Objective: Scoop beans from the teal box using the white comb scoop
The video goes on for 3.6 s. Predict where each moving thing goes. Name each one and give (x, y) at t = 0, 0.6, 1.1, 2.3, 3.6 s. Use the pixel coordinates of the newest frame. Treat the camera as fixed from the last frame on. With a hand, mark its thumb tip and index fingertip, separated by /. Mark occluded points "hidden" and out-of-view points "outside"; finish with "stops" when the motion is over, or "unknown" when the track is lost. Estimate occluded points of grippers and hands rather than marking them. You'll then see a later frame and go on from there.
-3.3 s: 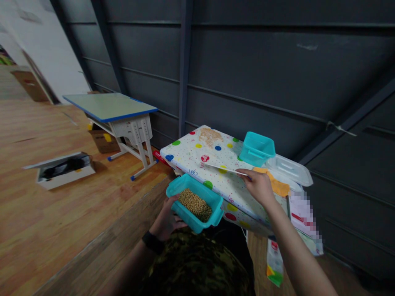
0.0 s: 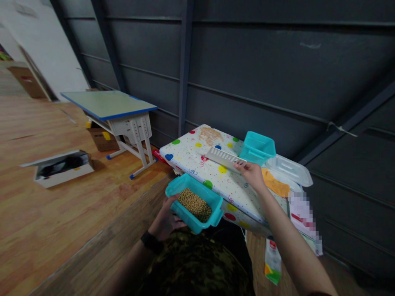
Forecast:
white comb scoop: (225, 159) (225, 159) (225, 161) (226, 163) (234, 160)
right hand: (232, 163)/(235, 170) (231, 162)/(235, 169) (232, 165)/(237, 172) stops

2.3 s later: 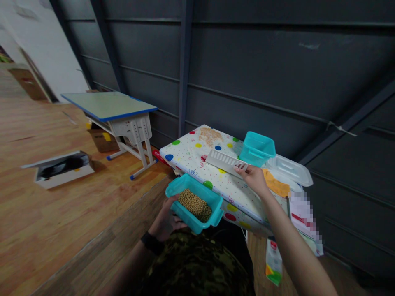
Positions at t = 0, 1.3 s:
white comb scoop: (226, 163) (235, 160)

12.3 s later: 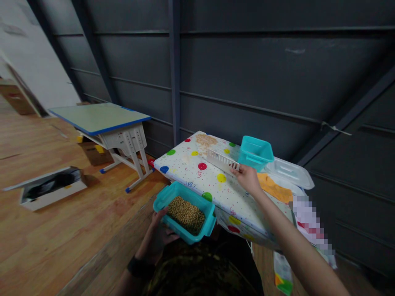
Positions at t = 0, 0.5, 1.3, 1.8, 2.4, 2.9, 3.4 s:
white comb scoop: (222, 162) (224, 163) (224, 160) (219, 156) (221, 165) (227, 162) (221, 154)
right hand: (230, 170)/(234, 175) (231, 169)/(231, 171) (230, 166)/(231, 168) (226, 162)/(226, 161) (229, 166)/(232, 167) (235, 167)/(236, 170) (226, 158)/(228, 161)

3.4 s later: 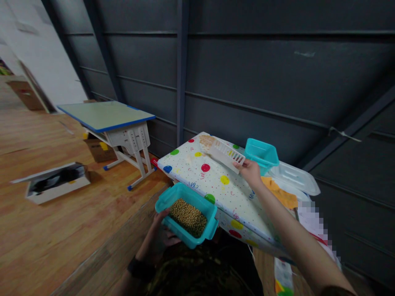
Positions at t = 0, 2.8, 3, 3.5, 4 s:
white comb scoop: (225, 155) (226, 179) (216, 179) (219, 175) (222, 179)
right hand: (230, 160)/(232, 163) (235, 185)/(237, 193) (227, 185)/(228, 192) (229, 182)/(234, 192) (231, 183)/(236, 191)

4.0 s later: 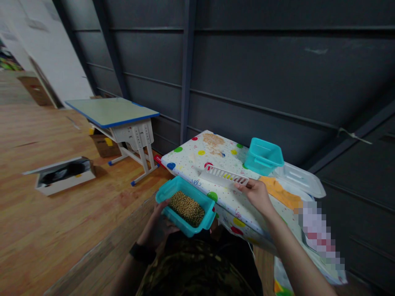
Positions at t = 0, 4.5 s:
teal box of beans: (186, 206) (194, 219)
left hand: (172, 204)/(169, 198) (180, 215)/(176, 208)
right hand: (234, 181)/(238, 190) (240, 184)/(230, 176)

